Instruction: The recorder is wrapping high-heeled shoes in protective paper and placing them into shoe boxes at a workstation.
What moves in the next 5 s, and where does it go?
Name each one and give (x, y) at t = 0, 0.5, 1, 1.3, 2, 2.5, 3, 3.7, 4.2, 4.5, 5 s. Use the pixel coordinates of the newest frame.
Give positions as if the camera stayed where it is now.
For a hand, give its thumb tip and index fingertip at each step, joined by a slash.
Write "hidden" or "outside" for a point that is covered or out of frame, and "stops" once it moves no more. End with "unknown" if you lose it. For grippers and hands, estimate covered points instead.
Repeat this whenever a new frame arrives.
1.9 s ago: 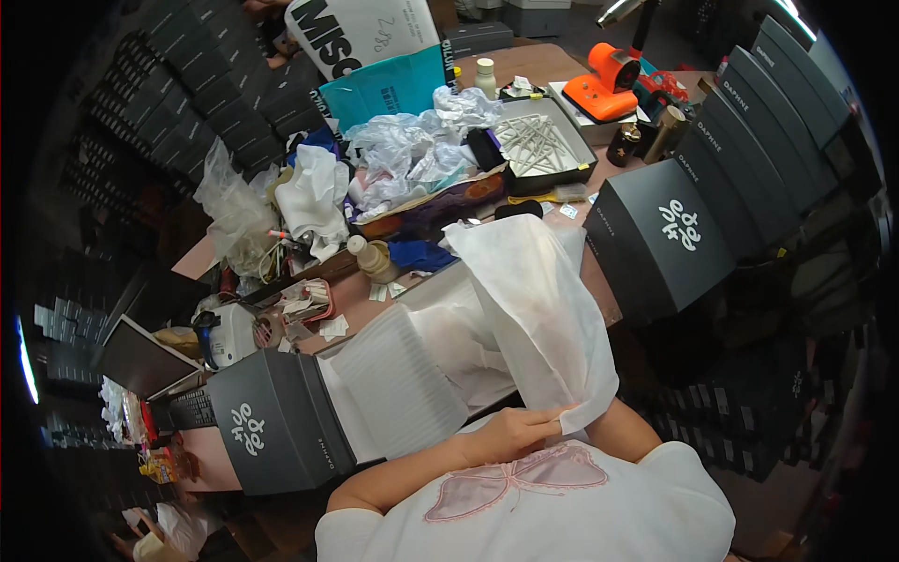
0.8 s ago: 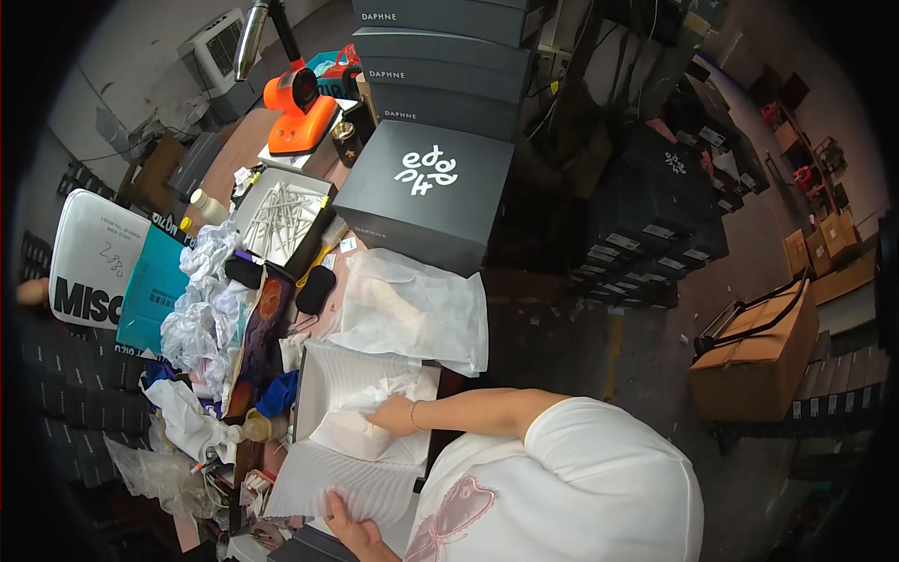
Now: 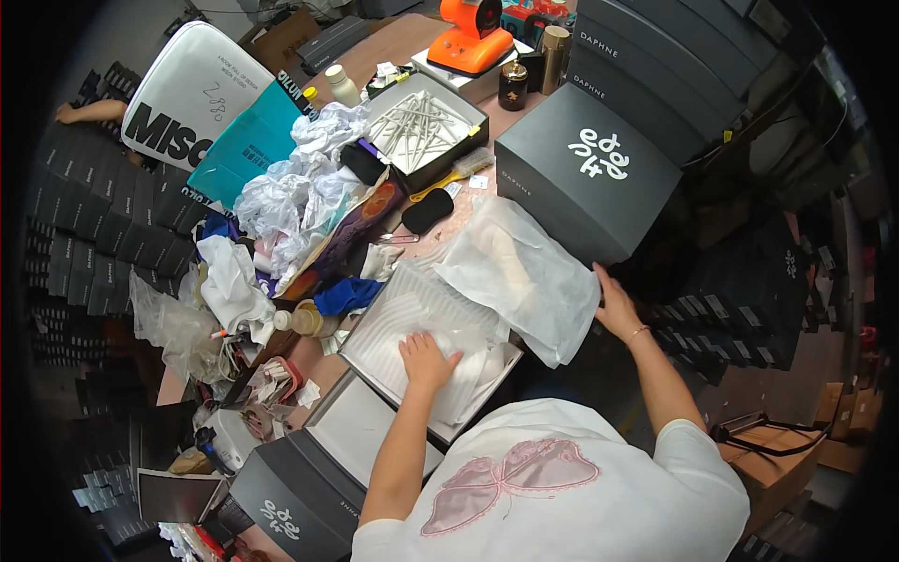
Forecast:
white fabric dust bag: (523, 278) (513, 264) (390, 365) (352, 417) (367, 464) (329, 459) (350, 473) (406, 456) (355, 452) (399, 412) (422, 327)
beige high-heeled shoe: (508, 267) hidden hidden hidden hidden (350, 450) (353, 471) (352, 455) (350, 443) (399, 401) (427, 323)
white ribbed foam sheet: (421, 337) (429, 334) (464, 291) stops
left hand: (455, 356)/(425, 332) (428, 327)/(419, 313) (429, 361)/(461, 330) (405, 415)/(425, 383) (405, 489)/(373, 469) (357, 491)/(351, 481) (375, 539)/(367, 530) (407, 489)/(415, 473) (341, 532)/(296, 496) (368, 455)/(349, 434) (428, 342)/(409, 336)
right hand: (594, 303)/(597, 265) (532, 189)/(538, 194) (354, 492)/(371, 477) (333, 494)/(363, 509) (296, 447)/(307, 457) (369, 457)/(329, 389) (325, 401)/(330, 406) (448, 436)/(449, 441) (405, 369)/(388, 366) (454, 436)/(424, 387) (449, 337)/(453, 318)

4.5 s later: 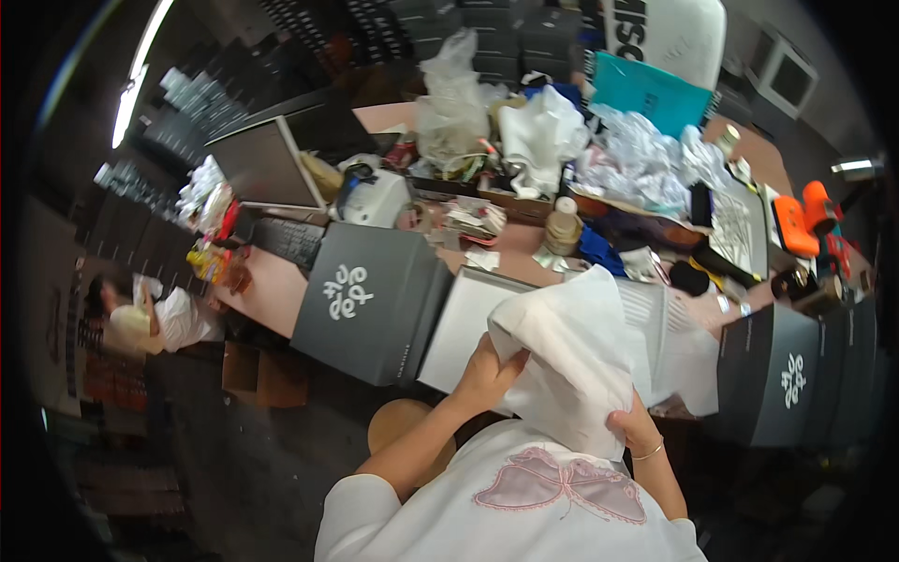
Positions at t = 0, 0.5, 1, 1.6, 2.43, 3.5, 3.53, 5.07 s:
white fabric dust bag: (569, 358) (610, 328) (608, 333) hidden hidden hidden hidden hidden
beige high-heeled shoe: (569, 351) (612, 328) (615, 332) hidden hidden hidden hidden hidden
white ribbed foam sheet: (660, 344) (660, 344) (660, 344) (608, 310) (610, 309) hidden hidden hidden
dark gray shoe box base: (639, 330) (639, 330) (639, 330) (639, 330) (639, 330) (595, 353) (596, 353) (614, 344)
dark gray shoe box lid with white logo: (471, 326) (471, 326) (471, 326) (471, 326) (471, 326) (595, 346) (595, 347) (588, 352)
left hand: (517, 356)/(517, 326) (610, 342)/(595, 322) (616, 372)/(608, 349) (604, 417)/(613, 385) (579, 398)/(575, 384) (542, 350)/(540, 335) (546, 345)/(544, 330) (540, 344)/(538, 348)
right hand: (603, 417)/(597, 365) (622, 356)/(628, 348) (648, 408)/(640, 408) (597, 359)/(596, 318) (556, 318)/(558, 317) (641, 341)/(656, 333) (642, 339)/(655, 332) (635, 350)/(630, 348)

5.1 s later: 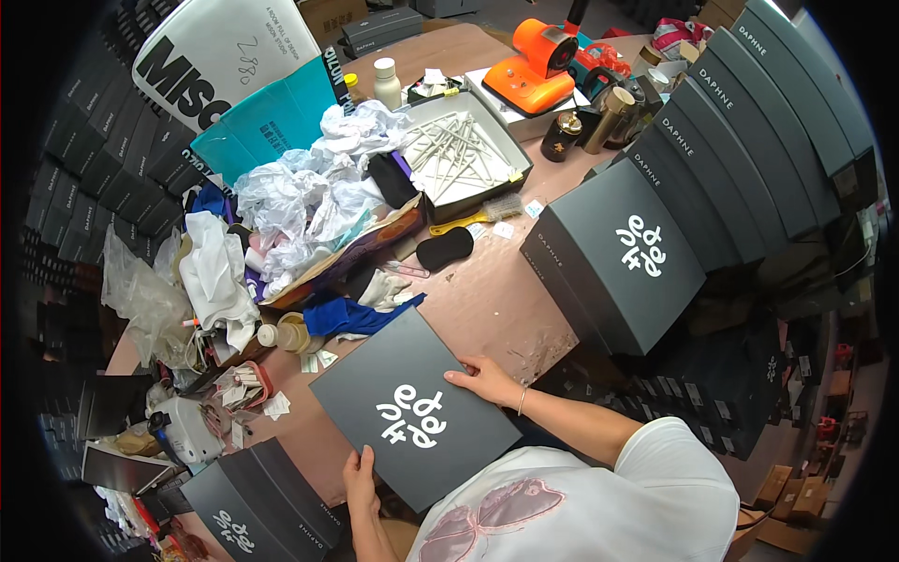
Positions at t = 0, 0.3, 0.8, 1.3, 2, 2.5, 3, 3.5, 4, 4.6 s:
dark gray shoe box base: (414, 412) (421, 407) (420, 409) (422, 413) (421, 410) (435, 408) (621, 248) (588, 336) stops
dark gray shoe box lid with white logo: (414, 410) (421, 404) (418, 406) (421, 409) (420, 406) (432, 404) (665, 225) (675, 259) stops
dark gray shoe box base: hidden hidden hidden hidden hidden hidden (279, 553) (281, 504) (370, 473) (445, 415)
dark gray shoe box lid with white logo: (236, 527) (236, 527) (236, 527) (236, 527) (236, 527) (236, 527) (236, 527) (249, 509) (378, 446) (338, 458)
left hand: (371, 446)/(377, 443) (373, 445)/(376, 440) (371, 450)/(372, 436) (371, 447)/(373, 436) (369, 429)/(371, 424) (373, 438)/(403, 415) (579, 439)/(579, 386) (241, 540)/(237, 541) (370, 498)/(354, 489) (313, 538)/(304, 508)
right hand: (450, 374)/(450, 367) (451, 370)/(452, 361) (448, 370)/(458, 352) (450, 367)/(460, 362) (454, 369)/(461, 352) (491, 409)/(493, 363) (671, 232)/(673, 202) (342, 503)/(322, 473) (425, 441)/(435, 427) (482, 397)/(469, 376)

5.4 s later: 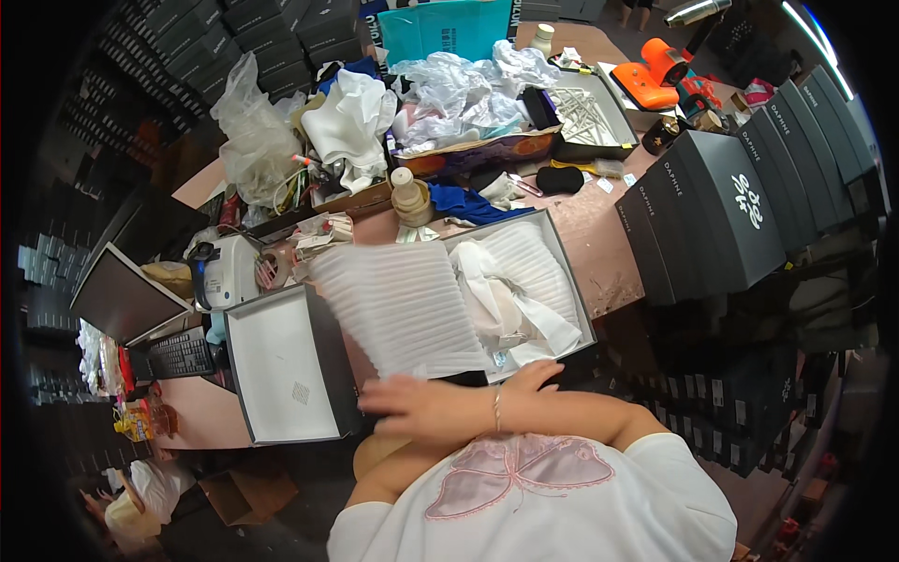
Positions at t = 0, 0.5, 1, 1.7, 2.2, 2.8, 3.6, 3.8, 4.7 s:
white ribbed foam sheet: (400, 309) (432, 306) (435, 288) stops
white fabric dust bag: (508, 298) (490, 297) (520, 292) (467, 282) (403, 290) (333, 305) stops
beige high-heeled shoe: (499, 299) (490, 301) (530, 298) (489, 281) (528, 307) (470, 309) (424, 296) (457, 310) (472, 354)
thin shoe support stick: hidden hidden hidden hidden (560, 308) (482, 319) hidden hidden hidden
crumpled tissue paper stuffing: hidden hidden hidden hidden hidden hidden (423, 261) (446, 277) (462, 323)
left hand: (544, 390)/(547, 361) (491, 370)/(480, 343) (498, 360)/(491, 352) (393, 293)/(418, 274) (290, 280)/(307, 261) (442, 311)/(474, 290) (396, 283)/(435, 273) (402, 302)/(463, 280) (438, 338)/(468, 325)
right hand: (414, 416)/(390, 401) (519, 331)/(519, 317) (532, 323)/(533, 312) (521, 357)/(524, 336) (587, 318)/(567, 295) (530, 351)/(520, 330) (571, 223)/(568, 215) (552, 195)/(545, 174) (466, 340)/(463, 326)

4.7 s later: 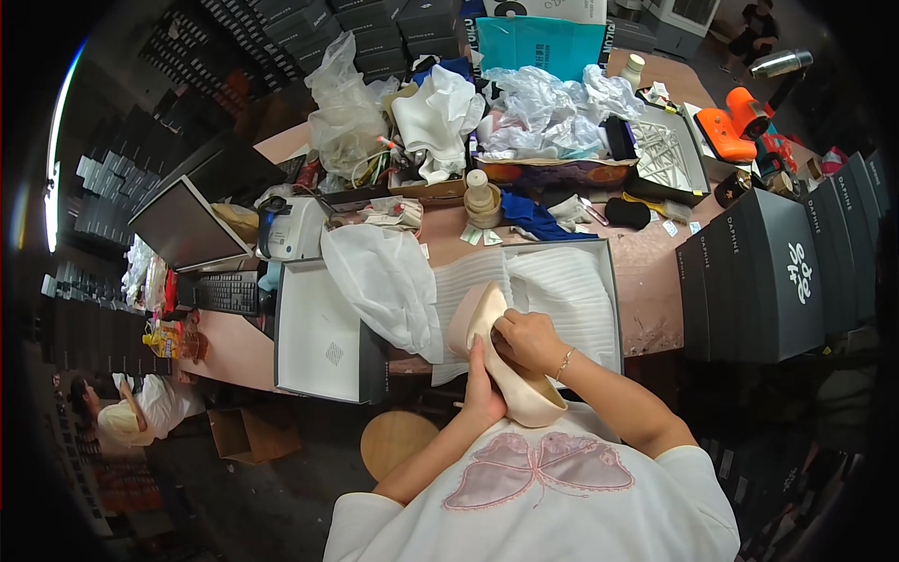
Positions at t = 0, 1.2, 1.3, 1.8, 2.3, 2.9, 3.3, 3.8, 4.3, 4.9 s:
beige high-heeled shoe: (503, 358) (501, 354) (509, 357) (519, 362) (513, 354) (505, 358) (496, 351) (519, 301) (568, 377) (522, 361)
crumpled tissue paper stuffing: (500, 326) (567, 313) (564, 313) (551, 308) (536, 304) stops
small white foam insert: hidden (491, 330) (500, 331) (513, 332) (507, 327) (494, 334) (532, 348) (544, 328) (556, 308) (556, 308)
left hand: (475, 335)/(506, 330) (471, 333)/(509, 330) (474, 332)/(515, 328) (489, 334)/(528, 333) (482, 329)/(521, 328) (469, 333)/(505, 329) (459, 334)/(493, 327) (503, 348)/(486, 305) (523, 415)/(509, 356) (495, 281)/(504, 296)
right hand: (500, 343)/(501, 330) (551, 333)/(557, 321) (544, 328)/(546, 314) (529, 338)/(520, 329) (530, 339)/(529, 331) (540, 330)/(545, 327) (541, 352)/(544, 344) (543, 271)/(529, 253) (543, 406)/(514, 387) (505, 372)/(509, 351)

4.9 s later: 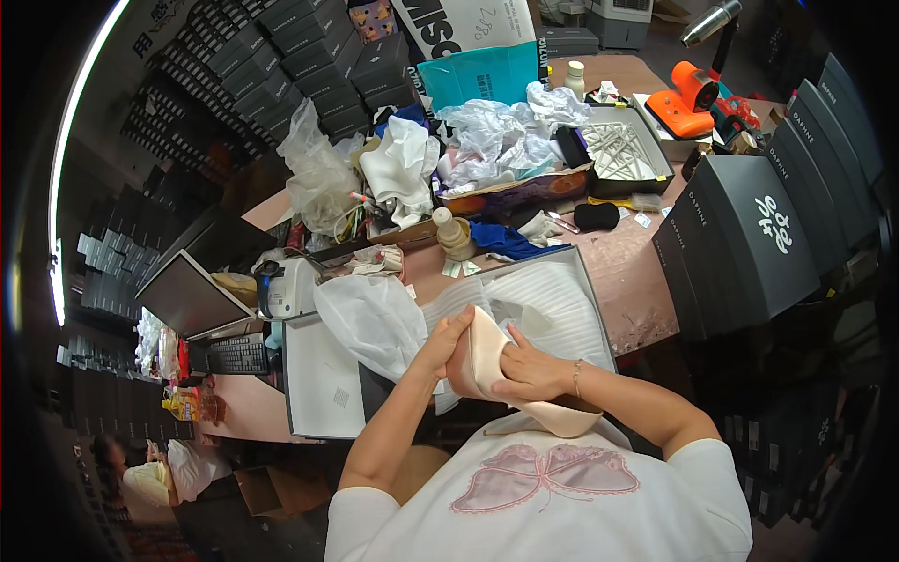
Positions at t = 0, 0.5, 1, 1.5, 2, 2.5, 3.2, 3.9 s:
beige high-heeled shoe: (508, 377) (483, 382) (477, 373) (481, 377) (471, 390) (483, 394) (483, 381) (468, 364)
crumpled tissue paper stuffing: (503, 315) (503, 315) (503, 315) (503, 315) (507, 334) (493, 342) (467, 356) hidden
small white foam insert: (531, 320) (531, 320) (531, 320) (495, 367) (462, 368) hidden hidden hidden
left hand: (468, 307)/(482, 320) (426, 321)/(449, 327) (428, 353)/(460, 343) (433, 360)/(481, 353) (440, 376)/(479, 371) (451, 373)/(481, 365) (444, 369)/(475, 357) (434, 350)/(472, 346)
right hand: (491, 389)/(496, 370) (453, 370)/(460, 370) (507, 384)/(495, 378) (517, 376)/(517, 372) (512, 342)/(518, 333) (465, 353)/(451, 324) (477, 371)/(470, 357) (506, 352)/(505, 295)

